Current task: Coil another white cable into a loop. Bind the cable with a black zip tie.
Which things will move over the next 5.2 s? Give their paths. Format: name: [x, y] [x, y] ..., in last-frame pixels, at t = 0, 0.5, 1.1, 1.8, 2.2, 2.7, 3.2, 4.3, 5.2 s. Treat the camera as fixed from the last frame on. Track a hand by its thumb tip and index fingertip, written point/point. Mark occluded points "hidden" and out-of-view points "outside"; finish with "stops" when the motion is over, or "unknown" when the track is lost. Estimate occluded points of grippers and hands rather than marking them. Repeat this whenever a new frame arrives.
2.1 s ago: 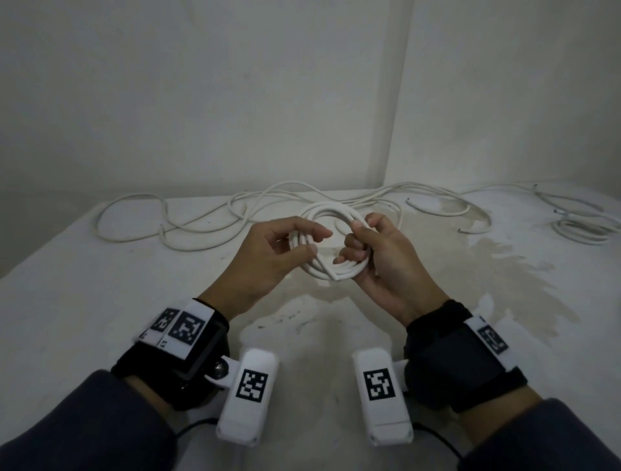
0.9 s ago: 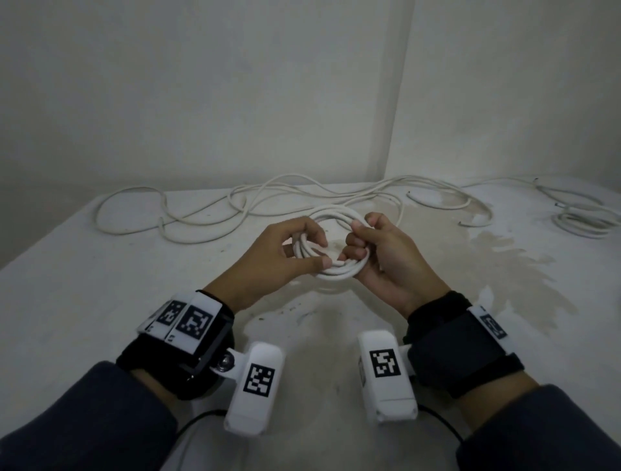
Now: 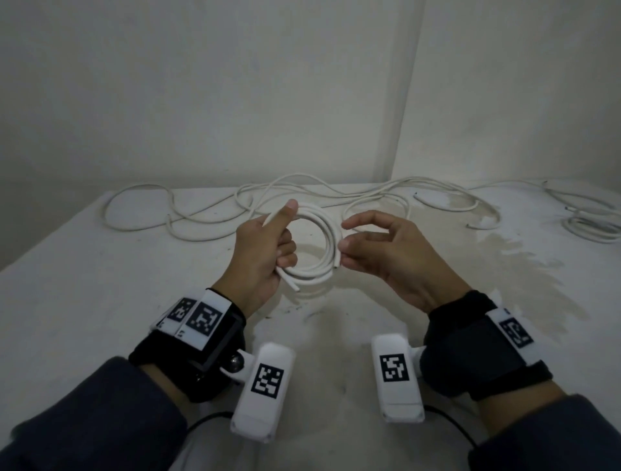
white cable: [309, 245] [318, 249] [311, 258] [313, 259] [312, 254] [317, 254] [400, 268] [446, 280] [324, 261]
black zip tie: hidden hidden hidden hidden hidden hidden hidden [611, 219] [363, 234]
left hand: [296, 202]/[295, 217] [302, 204]/[297, 224] [282, 207]/[283, 235] [273, 215]/[287, 240] [282, 207]/[291, 229] [292, 204]/[290, 229] [379, 219]/[372, 240] [437, 228]/[422, 244] [303, 226]/[295, 246]
right hand: [340, 247]/[342, 230] [328, 255]/[327, 246] [319, 269]/[310, 257] [298, 304]/[310, 272] [318, 265]/[312, 250] [331, 265]/[345, 239] [412, 286]/[412, 253] [599, 233]/[608, 238] [340, 264]/[356, 256]

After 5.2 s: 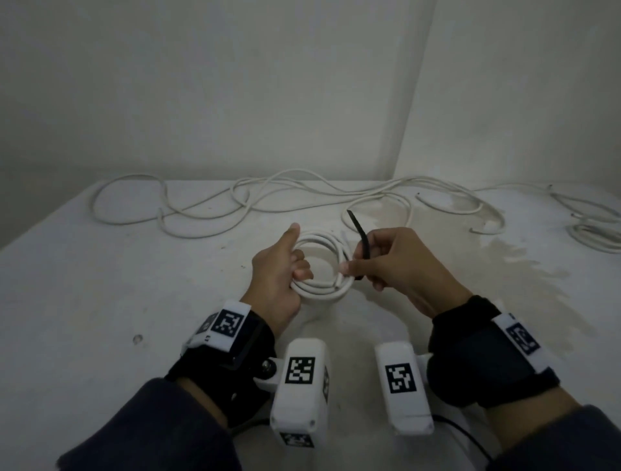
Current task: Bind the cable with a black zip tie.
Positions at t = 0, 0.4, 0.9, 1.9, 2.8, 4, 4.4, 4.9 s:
white cable: [321, 265] [323, 266] [329, 270] [338, 279] [347, 287] stops
black zip tie: [363, 239] [355, 243] [368, 235] [381, 234] [350, 233] [352, 249] [356, 249] [358, 248]
left hand: [300, 227]/[291, 248] [304, 222]/[295, 244] [312, 225]/[302, 249] [327, 229]/[309, 250] [349, 234]/[355, 241] [349, 239]/[354, 246] [348, 233]/[353, 233] [346, 231]/[353, 221]
right hand: [338, 270]/[355, 261] [337, 266]/[355, 273] [342, 271]/[372, 275] [384, 217]/[373, 229] [351, 259]/[353, 246] [348, 234]/[340, 215] [355, 228]/[348, 218] [357, 226]/[348, 216]

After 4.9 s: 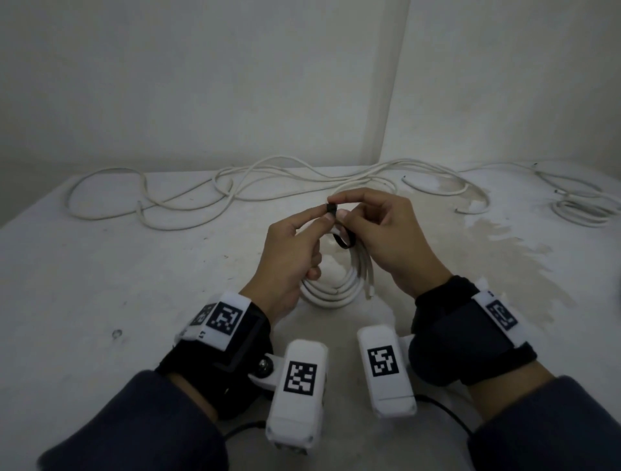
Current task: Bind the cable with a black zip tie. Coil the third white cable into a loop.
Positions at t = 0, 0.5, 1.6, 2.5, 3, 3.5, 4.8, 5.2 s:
white cable: [335, 269] [339, 270] [335, 278] [329, 283] [339, 280] [440, 251] hidden hidden
black zip tie: [342, 231] [353, 227] [346, 229] [356, 212] [389, 203] [562, 161] hidden outside
white cable: [293, 157] [293, 157] [293, 157] [293, 157] [293, 157] [293, 157] [395, 168] [444, 125]
left hand: [329, 214]/[337, 205] [341, 215]/[354, 207] [332, 225]/[346, 238] [352, 224]/[354, 245] [369, 213]/[371, 238] [508, 186]/[503, 208] [479, 213]/[477, 214] [546, 175]/[554, 163]
right hand: [340, 209]/[330, 199] [346, 197]/[342, 198] [351, 199]/[356, 209] [349, 220]/[341, 227] [369, 208]/[368, 218] [511, 179]/[522, 188] unknown

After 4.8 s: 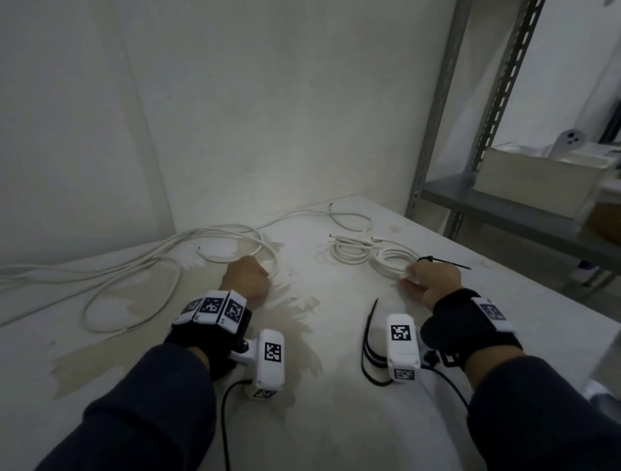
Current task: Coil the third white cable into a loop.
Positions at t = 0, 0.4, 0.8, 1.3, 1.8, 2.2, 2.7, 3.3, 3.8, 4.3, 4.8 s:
white cable: [209, 230] [225, 190] [162, 264] [65, 274] outside outside outside [54, 346] [58, 349] [79, 336] [90, 366]
left hand: [263, 276]/[266, 275] [269, 250]/[268, 240] [105, 293]/[149, 274] outside outside outside outside outside outside outside outside

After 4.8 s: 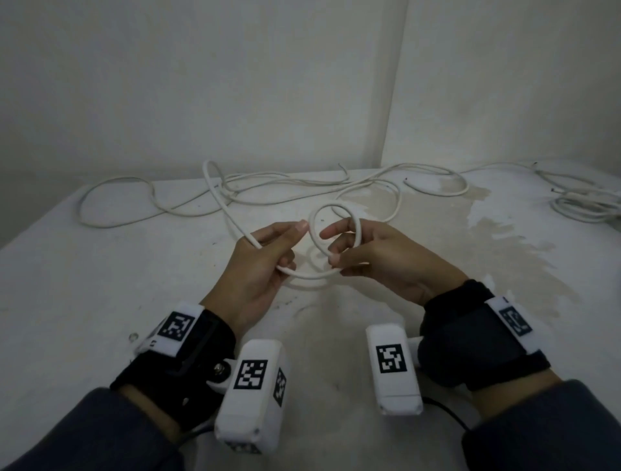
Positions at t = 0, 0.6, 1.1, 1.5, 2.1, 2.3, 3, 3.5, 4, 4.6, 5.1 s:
white cable: [315, 253] [316, 235] [326, 234] [335, 237] [327, 261] [321, 270] [322, 260] [321, 249] [320, 246] [336, 230] [348, 211]
left hand: [306, 227]/[310, 226] [317, 234]/[315, 239] [319, 236]/[321, 233] [262, 228]/[271, 234] [280, 221]/[287, 203] [288, 226]/[293, 221] [313, 230]/[330, 218] [321, 217]/[335, 208] [315, 217]/[331, 215] [320, 184]/[342, 189] [315, 235]/[315, 267]
right hand: [331, 265]/[321, 241] [346, 230]/[336, 216] [359, 199]/[352, 216] [370, 196]/[361, 211] [339, 218]/[355, 229] [319, 230]/[337, 240] [323, 241]/[321, 237] [322, 229]/[315, 208] [326, 245]/[323, 208] [338, 210]/[329, 221] [380, 181]/[376, 194]

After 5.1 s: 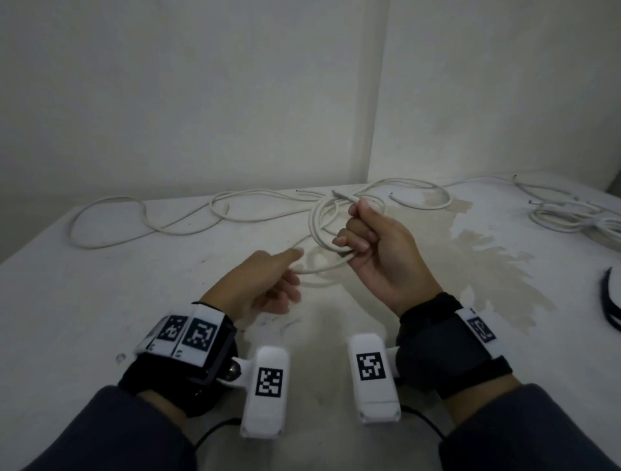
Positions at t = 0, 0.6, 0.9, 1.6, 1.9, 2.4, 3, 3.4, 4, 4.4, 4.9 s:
white cable: [330, 228] [316, 248] [318, 251] [309, 244] [306, 240] [307, 241] [318, 221] [320, 223] [315, 237] [308, 242] [310, 254]
left hand: [300, 252]/[301, 282] [297, 221]/[316, 213] [312, 216]/[329, 227] [319, 211]/[318, 230] [303, 204]/[309, 222] [294, 199]/[305, 221] [308, 238]/[312, 282] [314, 242]/[320, 234] [288, 213]/[308, 204] [289, 217]/[304, 224] [297, 218]/[307, 240]
right hand: [359, 199]/[354, 212] [326, 224]/[326, 218] [325, 229]/[319, 209] [332, 219]/[320, 221] [330, 218]/[316, 212] [327, 225]/[311, 242] [348, 200]/[342, 219] [350, 204]/[337, 217] [338, 219]/[339, 222] [330, 225]/[314, 205] [328, 226]/[324, 227]

